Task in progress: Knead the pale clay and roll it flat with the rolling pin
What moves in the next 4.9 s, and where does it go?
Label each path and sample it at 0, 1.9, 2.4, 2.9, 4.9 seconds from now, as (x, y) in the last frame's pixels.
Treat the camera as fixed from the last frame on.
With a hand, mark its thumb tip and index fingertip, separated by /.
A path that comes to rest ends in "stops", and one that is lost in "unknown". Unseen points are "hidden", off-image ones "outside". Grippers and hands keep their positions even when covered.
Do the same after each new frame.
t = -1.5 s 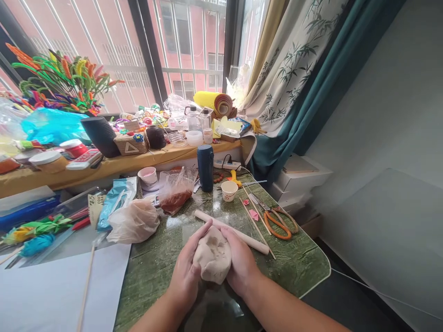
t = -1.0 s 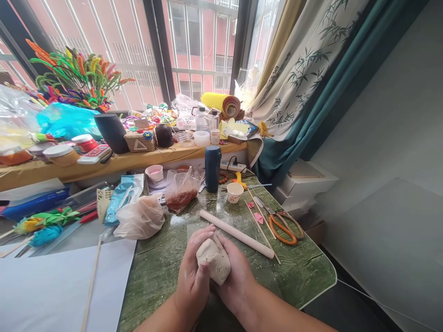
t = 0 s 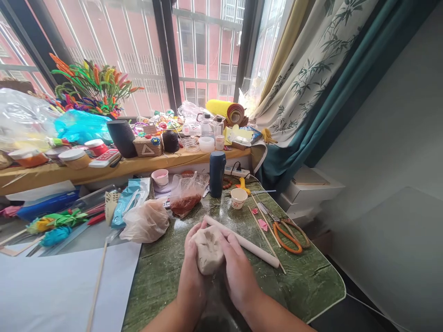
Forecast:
pale clay lump: (209, 250) (214, 270) (214, 258) (214, 256) (223, 278)
right hand: (218, 236)/(214, 227) (207, 253)/(208, 261) (221, 252)/(222, 230) (209, 258)/(211, 233) (223, 267)/(212, 261)

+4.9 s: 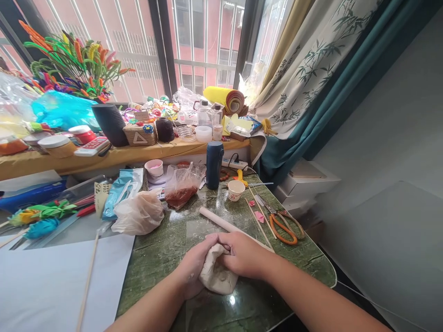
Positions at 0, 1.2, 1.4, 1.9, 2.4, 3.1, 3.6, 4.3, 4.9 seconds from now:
pale clay lump: (218, 271) (211, 252) (211, 251) (211, 253) (209, 255) (214, 269) (215, 241) (218, 263) (217, 259)
left hand: (220, 236)/(229, 247) (203, 225)/(216, 220) (201, 226)/(215, 220) (204, 227)/(216, 227) (206, 225)/(217, 226) (209, 224)/(230, 235) (207, 224)/(229, 232) (214, 228)/(232, 238) (212, 224)/(233, 240)
right hand: (218, 260)/(207, 254) (211, 240)/(210, 226) (214, 244)/(213, 228) (217, 241)/(216, 234) (213, 242)/(214, 236) (212, 261)/(205, 250) (220, 237)/(227, 231) (220, 255)/(221, 243) (222, 245)/(224, 244)

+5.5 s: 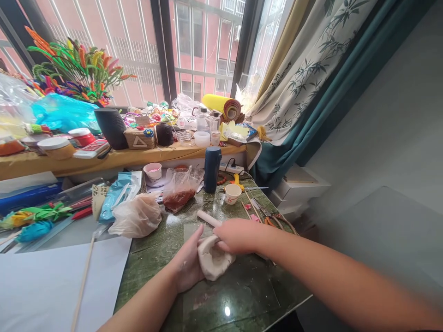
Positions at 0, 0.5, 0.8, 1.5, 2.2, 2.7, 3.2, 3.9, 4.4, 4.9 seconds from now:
pale clay lump: (215, 259) (213, 256) (213, 264) (213, 270) (213, 268) (214, 268) (216, 259) (212, 253) (196, 238) (200, 238)
left hand: (208, 225)/(229, 240) (207, 226)/(229, 240) (208, 228)/(229, 245) (206, 226)/(232, 249) stops
right hand: (220, 249)/(223, 246) (218, 252)/(223, 243) (214, 257)/(223, 253) (214, 255)/(214, 249) (210, 256)/(218, 254) (212, 255)/(217, 255) (217, 253)/(225, 251) (212, 244)/(217, 244) (199, 234)/(201, 224) unknown

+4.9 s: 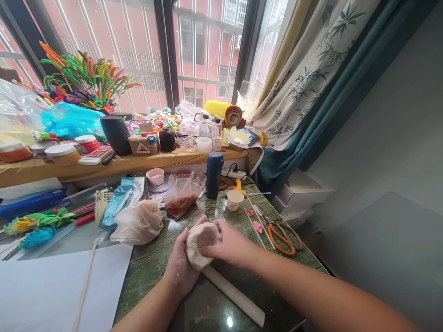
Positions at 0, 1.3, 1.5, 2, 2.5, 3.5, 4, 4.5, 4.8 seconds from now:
pale clay lump: (203, 245) (208, 253) (208, 252) (205, 251) (198, 244) (201, 244) (202, 247) (206, 250) (206, 248)
left hand: (192, 227)/(206, 217) (199, 229)/(214, 233) (199, 229)/(214, 232) (197, 229)/(213, 230) (191, 227)/(208, 223) stops

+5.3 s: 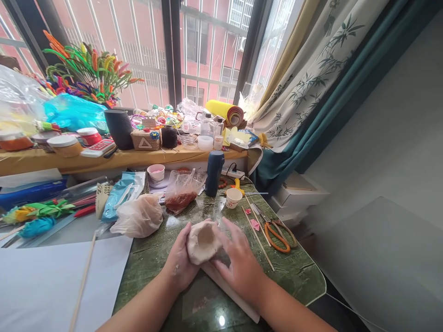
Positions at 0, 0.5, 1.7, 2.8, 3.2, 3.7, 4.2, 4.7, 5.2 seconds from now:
pale clay lump: (204, 242) (196, 232) (218, 237) (216, 252) (216, 251) (214, 253) stops
pale wooden rolling pin: (228, 290) (234, 231) (239, 221) stops
left hand: (195, 223)/(210, 218) (184, 219)/(202, 212) (216, 257)/(213, 221) (221, 276)/(224, 233) (223, 275)/(224, 232) (221, 278)/(221, 233) stops
right hand: (219, 259)/(215, 233) (243, 249)/(233, 234) (220, 266)/(226, 218) (238, 287)/(237, 290) (239, 276)/(239, 283) (223, 245)/(228, 241) (221, 247)/(232, 258) (226, 249)/(233, 258) (222, 247)/(226, 256)

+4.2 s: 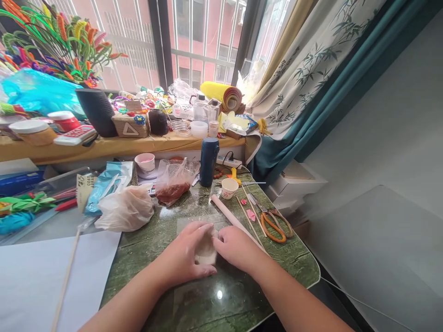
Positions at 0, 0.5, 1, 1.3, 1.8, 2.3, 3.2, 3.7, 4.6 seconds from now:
left hand: (212, 274)/(215, 227) (210, 275)/(214, 228) (210, 275)/(213, 228) (209, 276)/(213, 229) (210, 279)/(213, 228) (210, 278)/(214, 229) (209, 276)/(214, 229) (209, 277)/(213, 230) (208, 280)/(206, 219)
right hand: (213, 241)/(224, 252) (218, 243)/(225, 253) (214, 241)/(218, 249) (219, 243)/(216, 244) (217, 250)/(210, 239) (216, 240)/(216, 236) (213, 244)/(216, 260) (211, 235)/(216, 246) (204, 230)/(209, 233)

